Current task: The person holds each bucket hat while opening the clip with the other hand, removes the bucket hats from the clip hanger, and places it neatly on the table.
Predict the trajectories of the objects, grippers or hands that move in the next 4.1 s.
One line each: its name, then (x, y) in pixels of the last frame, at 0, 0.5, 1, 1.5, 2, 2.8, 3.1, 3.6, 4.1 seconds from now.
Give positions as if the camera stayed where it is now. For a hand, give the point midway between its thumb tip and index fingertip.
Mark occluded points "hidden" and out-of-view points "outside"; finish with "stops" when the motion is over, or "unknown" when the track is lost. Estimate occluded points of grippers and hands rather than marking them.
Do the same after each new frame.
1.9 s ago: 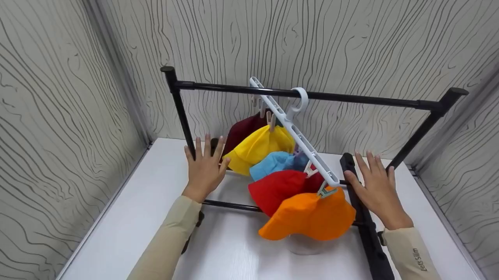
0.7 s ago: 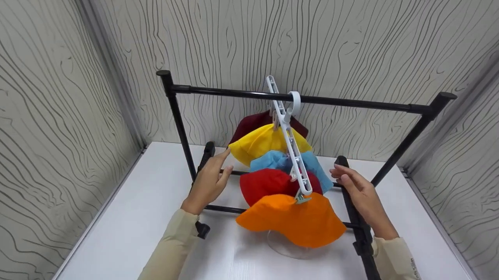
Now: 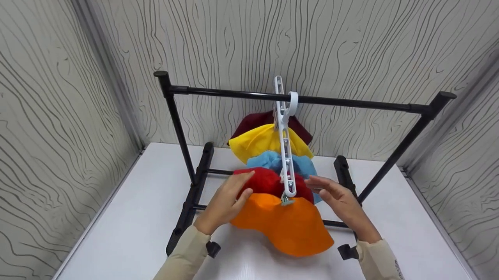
left hand: (260, 188) (270, 199) (278, 205) (284, 212) (284, 213) stops
right hand: (319, 191) (300, 200) (290, 201) stops

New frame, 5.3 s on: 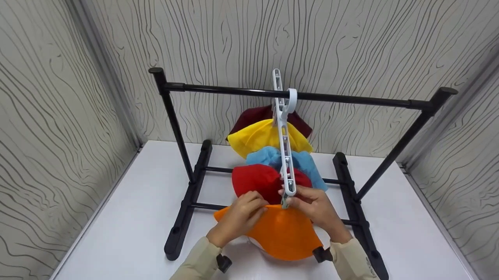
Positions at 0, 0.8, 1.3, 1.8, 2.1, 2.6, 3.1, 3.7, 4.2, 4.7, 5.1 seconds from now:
orange bucket hat: (278, 231) (273, 231) (267, 229) (257, 225) (250, 223) (237, 216) (228, 213) (217, 208) (203, 203) (185, 196) (171, 193)
left hand: (276, 217) (270, 216) (263, 212) (253, 208) (245, 205) (229, 200) (219, 197) (206, 193) (190, 190) (171, 188) (157, 188)
right hand: (292, 200) (290, 200) (290, 199) (292, 199) (292, 199) (289, 202) (287, 205) (288, 206) (287, 207) stops

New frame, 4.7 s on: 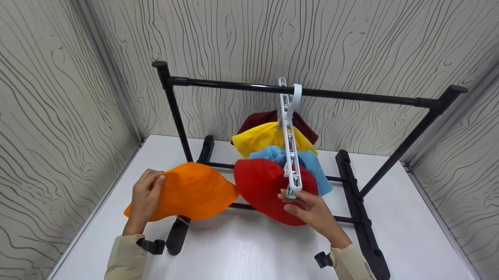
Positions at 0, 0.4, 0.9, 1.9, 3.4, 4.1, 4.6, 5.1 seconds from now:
orange bucket hat: (187, 191) (172, 188) (162, 191) (156, 202) (154, 217) (149, 221) stops
left hand: (173, 183) (159, 183) (145, 187) (131, 201) (129, 219) (144, 209) (157, 203) (180, 198)
right hand: (291, 205) (291, 207) (292, 207) (292, 210) (293, 215) (296, 215) (304, 213) (318, 210)

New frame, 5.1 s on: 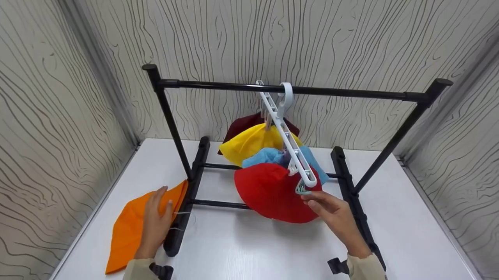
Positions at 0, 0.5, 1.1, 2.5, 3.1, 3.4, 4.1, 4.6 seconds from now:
left hand: (177, 200) (203, 193) (229, 189) (265, 180) (274, 179) unknown
right hand: (313, 206) (323, 195) (328, 185) (323, 172) (317, 170) (314, 171) (308, 170) (305, 170)

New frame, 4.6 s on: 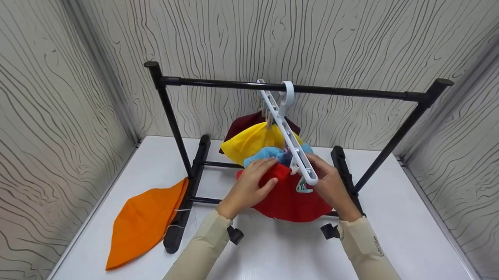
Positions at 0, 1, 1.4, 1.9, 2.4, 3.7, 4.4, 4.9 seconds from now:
red bucket hat: (285, 195) (286, 202) (283, 204) (276, 221) (274, 220) (267, 225) (249, 229) (236, 228)
left hand: (284, 176) (291, 182) (290, 185) (285, 189) (273, 195) (263, 206) (246, 207) (231, 207)
right hand: (305, 168) (296, 170) (294, 171) (294, 171) (293, 172) (297, 176) (292, 190) (289, 193)

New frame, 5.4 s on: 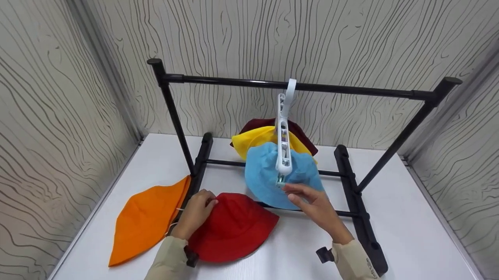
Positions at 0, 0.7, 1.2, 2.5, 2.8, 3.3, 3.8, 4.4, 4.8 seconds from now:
red bucket hat: (232, 227) (226, 230) (226, 231) (238, 235) stops
light blue bucket hat: (281, 177) (281, 177) (281, 177) (281, 177) (281, 177) (295, 177) (294, 177) (292, 184) (291, 184)
left hand: (224, 207) (213, 212) (213, 211) (256, 181) (269, 173) (282, 161) (288, 155) (296, 152) (294, 151)
right hand: (294, 199) (295, 208) (296, 214) (332, 188) (337, 175) (328, 156) (322, 156) (313, 164) (307, 164)

